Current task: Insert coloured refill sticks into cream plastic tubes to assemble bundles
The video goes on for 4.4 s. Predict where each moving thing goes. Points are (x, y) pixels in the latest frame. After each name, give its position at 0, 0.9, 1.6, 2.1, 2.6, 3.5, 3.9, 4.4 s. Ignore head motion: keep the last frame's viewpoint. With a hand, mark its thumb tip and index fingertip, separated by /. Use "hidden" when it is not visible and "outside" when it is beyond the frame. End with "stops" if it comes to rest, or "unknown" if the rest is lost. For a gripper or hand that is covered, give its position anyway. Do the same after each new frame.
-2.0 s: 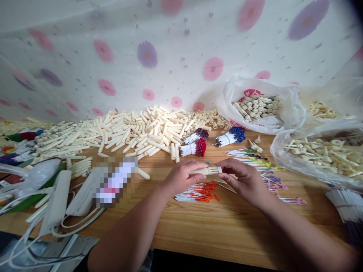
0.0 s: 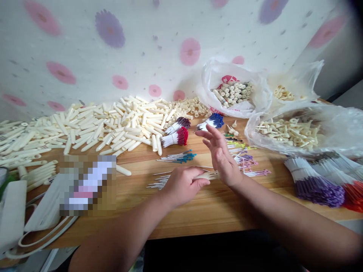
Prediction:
cream slotted pen tube: (205, 176) (195, 168) (203, 176) (205, 180) (205, 177) (201, 172) (177, 145) (157, 138)
left hand: (210, 181)/(205, 182) (198, 172)/(199, 175) (206, 183)/(206, 184) (209, 188)/(209, 187) (208, 185)/(205, 187) (203, 177)/(199, 177) (178, 150)/(178, 155) (161, 142)/(159, 147)
right hand: (218, 150)/(206, 126) (209, 172)/(197, 163) (204, 168)/(207, 169) (212, 175)/(214, 178) (210, 170)/(212, 172) (207, 167)/(208, 167) (184, 128)/(184, 130) (183, 123)/(183, 124)

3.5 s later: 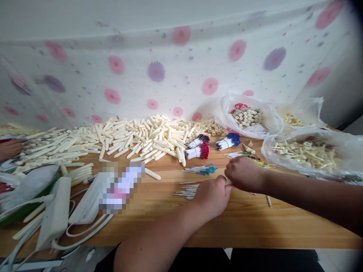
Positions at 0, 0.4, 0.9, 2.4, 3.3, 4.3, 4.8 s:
cream slotted pen tube: (227, 182) (204, 155) (186, 148) (208, 157) (210, 170) (217, 163) (217, 162)
dark-tipped refill stick: hidden hidden (201, 138) (217, 161) (257, 165) (225, 161) hidden
left hand: (231, 185)/(224, 186) (205, 160)/(204, 165) (189, 152)/(187, 156) (218, 165)/(213, 168) (219, 170)/(211, 172) (217, 167)/(214, 162) (216, 165)/(213, 161)
right hand: (232, 178)/(232, 178) (211, 142)/(209, 143) (205, 138)/(204, 139) (223, 163)/(220, 156) (270, 173)/(270, 171) (234, 163)/(231, 163) (231, 162)/(228, 162)

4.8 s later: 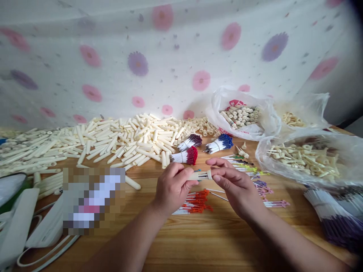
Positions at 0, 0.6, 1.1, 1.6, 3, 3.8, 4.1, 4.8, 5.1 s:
cream slotted pen tube: (198, 176) (185, 173) (185, 171) (184, 170) (181, 169) (169, 157) (176, 163) (183, 180) (187, 184)
red-tipped refill stick: hidden hidden hidden (200, 149) (198, 169) (189, 152) (191, 167) (201, 176) (222, 196)
left hand: (196, 180)/(195, 173) (176, 171)/(186, 162) (177, 170)/(186, 161) (175, 170)/(186, 161) (197, 175)/(193, 179) (173, 157)/(174, 158) (190, 170)/(188, 173) (195, 176)/(197, 176) (196, 178)/(197, 181)
right hand: (213, 178)/(209, 179) (191, 151)/(191, 153) (190, 152)/(192, 153) (211, 147)/(213, 149) (204, 173)/(204, 173) (196, 152)/(196, 150) (202, 163)/(193, 155) (212, 174)/(211, 174) (239, 207)/(234, 210)

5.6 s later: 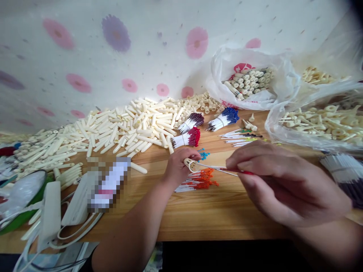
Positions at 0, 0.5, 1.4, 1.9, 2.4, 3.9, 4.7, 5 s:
cream slotted pen tube: (191, 165) (194, 165) (191, 154) (180, 142) (187, 147) (187, 160) (194, 158) (194, 156)
red-tipped refill stick: (211, 168) (203, 163) hidden hidden hidden hidden hidden hidden
teal-tipped refill stick: hidden hidden hidden hidden (198, 155) (228, 168) (202, 157) (199, 157)
left hand: (198, 158)/(200, 159) (201, 160)/(200, 159) (196, 158)/(191, 150) (186, 147)/(183, 147) (185, 153)/(185, 151) (195, 156)/(193, 159) (200, 167)/(199, 153) (195, 159)/(199, 150)

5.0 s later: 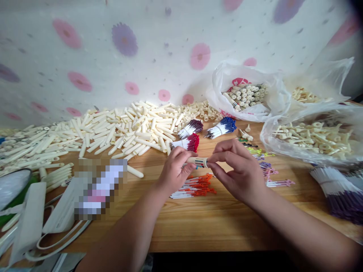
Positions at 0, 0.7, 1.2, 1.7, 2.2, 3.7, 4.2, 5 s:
cream slotted pen tube: (195, 162) (193, 157) (192, 156) (178, 147) (185, 163) (185, 166) (190, 171) (194, 161)
orange-tipped refill stick: hidden hidden hidden (186, 180) (183, 169) hidden (204, 170) (199, 160)
left hand: (196, 165)/(199, 156) (195, 161)/(192, 152) (194, 159)/(191, 152) (184, 151)/(179, 154) (185, 173)/(181, 177) (194, 162)/(194, 165) (198, 168)/(196, 170) (197, 166)/(194, 159)
right hand: (211, 162)/(208, 164) (207, 158)/(203, 159) (207, 158)/(203, 158) (193, 175)/(196, 179) (196, 167)/(196, 169) unknown

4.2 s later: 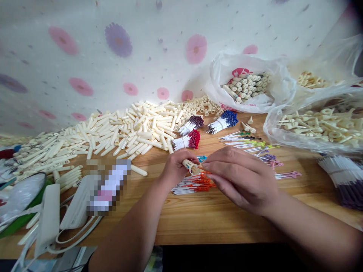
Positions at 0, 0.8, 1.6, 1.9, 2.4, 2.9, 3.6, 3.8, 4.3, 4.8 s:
cream slotted pen tube: (191, 167) (194, 157) (192, 153) (193, 153) (191, 154) (192, 154) (194, 155) (191, 153) (188, 152) (186, 156)
orange-tipped refill stick: (200, 166) (197, 156) hidden hidden hidden hidden hidden hidden hidden hidden
pink-tipped refill stick: hidden hidden hidden (232, 175) (232, 175) (232, 175) (225, 169) (223, 160) (200, 154) (197, 157)
left hand: (199, 163)/(196, 166) (197, 162)/(194, 155) (193, 157)/(188, 148) (194, 156)/(190, 151) (197, 157)/(191, 159) (196, 159)/(194, 158) (195, 159)/(195, 159) (193, 156)/(190, 160) (196, 160)/(192, 167) (199, 160)/(198, 164)
right hand: (213, 177)/(199, 177) (209, 158)/(206, 159) (206, 155)/(203, 157) (214, 146)/(210, 147) (280, 183)/(270, 182) (246, 174)/(247, 177) (235, 166)/(236, 170) (233, 161)/(233, 163) (202, 157)/(198, 153) (203, 158)/(201, 154)

